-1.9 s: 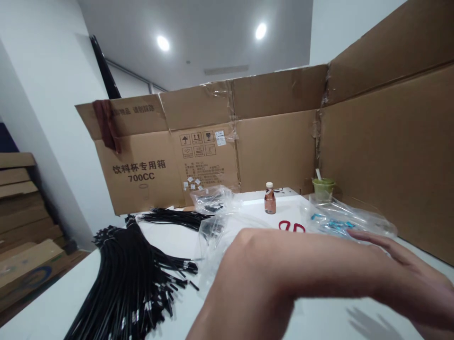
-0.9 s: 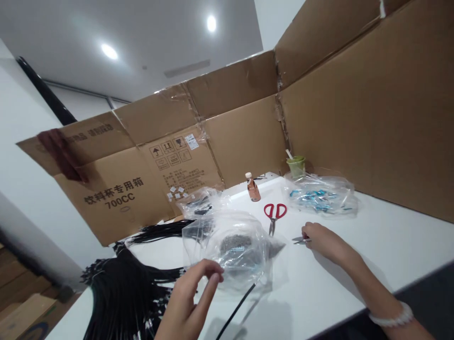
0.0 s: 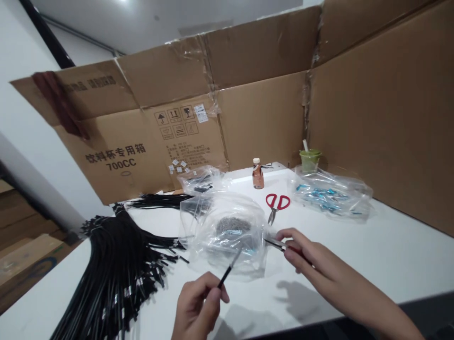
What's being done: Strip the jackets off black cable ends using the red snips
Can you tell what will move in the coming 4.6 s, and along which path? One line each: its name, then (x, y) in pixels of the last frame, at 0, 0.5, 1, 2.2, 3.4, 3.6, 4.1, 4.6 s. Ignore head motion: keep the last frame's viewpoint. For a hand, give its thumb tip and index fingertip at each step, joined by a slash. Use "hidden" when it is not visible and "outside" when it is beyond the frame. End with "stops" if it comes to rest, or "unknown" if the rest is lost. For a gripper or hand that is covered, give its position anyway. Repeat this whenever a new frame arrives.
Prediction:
red snips: (285, 246) (232, 227) (236, 221) (226, 208) (227, 209) (228, 209) (230, 201) (223, 211)
single black cable: (223, 286) (210, 296) (217, 278) (223, 278) (224, 282) (222, 283) (232, 281) (229, 279)
right hand: (284, 246)/(278, 246) (235, 234)/(240, 236) (226, 228)/(233, 227) (221, 208)/(235, 218) (223, 211)/(236, 219) (221, 211)/(234, 219) (224, 205)/(237, 211) (218, 217)/(233, 218)

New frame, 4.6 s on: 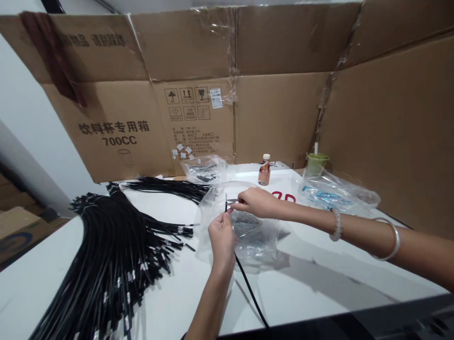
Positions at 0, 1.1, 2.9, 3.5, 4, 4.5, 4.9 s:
red snips: (236, 201) (238, 197) (279, 243) (269, 258) (259, 250) (250, 201) (250, 212)
single black cable: (242, 270) (198, 293) (228, 282) (235, 273) (239, 266) (222, 271) (223, 275)
left hand: (226, 213)/(235, 209) (231, 213)/(225, 206) (228, 256)/(243, 282) unknown
right hand: (231, 207)/(245, 210) (239, 204)/(246, 203) (275, 254)/(271, 243) (265, 265)/(283, 268) (256, 255)/(270, 260) (245, 204)/(257, 212) (241, 215)/(257, 223)

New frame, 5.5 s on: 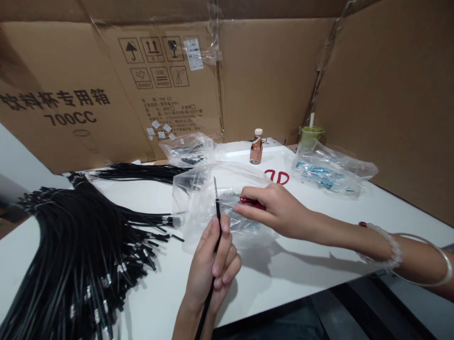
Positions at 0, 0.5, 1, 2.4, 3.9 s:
red snips: (244, 201) (254, 247) (255, 253) (237, 184) (241, 182)
single black cable: (212, 283) (220, 274) (219, 277) (210, 263) (211, 267)
left hand: (218, 217)/(228, 230) (214, 263)/(215, 304) (214, 268)/(215, 310) (227, 194)/(227, 194) (231, 192)/(235, 197)
right hand: (232, 207)/(251, 214) (249, 262)/(265, 249) (253, 271)/(268, 255) (234, 186)/(251, 194) (236, 183)/(254, 189)

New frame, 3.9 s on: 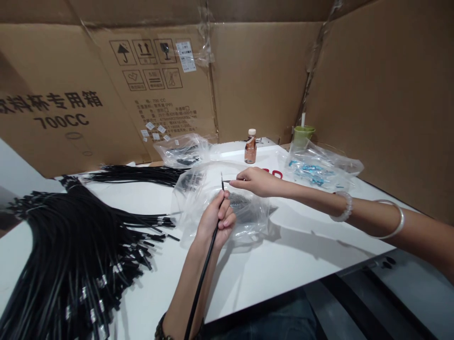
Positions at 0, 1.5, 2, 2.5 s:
red snips: (234, 181) (225, 200) (226, 199) (233, 190)
single black cable: (205, 264) hidden hidden (213, 212)
right hand: (229, 183)/(246, 188) (222, 195)/(231, 206) (223, 190)/(234, 210) (226, 192)/(242, 199)

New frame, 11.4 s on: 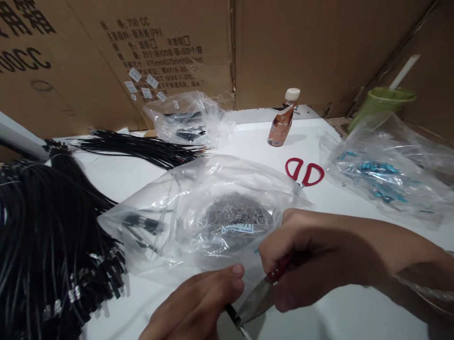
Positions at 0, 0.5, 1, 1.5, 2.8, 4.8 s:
red snips: (271, 280) (272, 267) (259, 243) (253, 215) (251, 227) (390, 264)
single black cable: hidden hidden (205, 283) (208, 255) (209, 260) hidden
right hand: (272, 326)/(301, 305) (270, 294)/(314, 287) (253, 275)/(281, 268) (238, 218)/(259, 230) (240, 235)/(262, 238) (383, 266)/(390, 282)

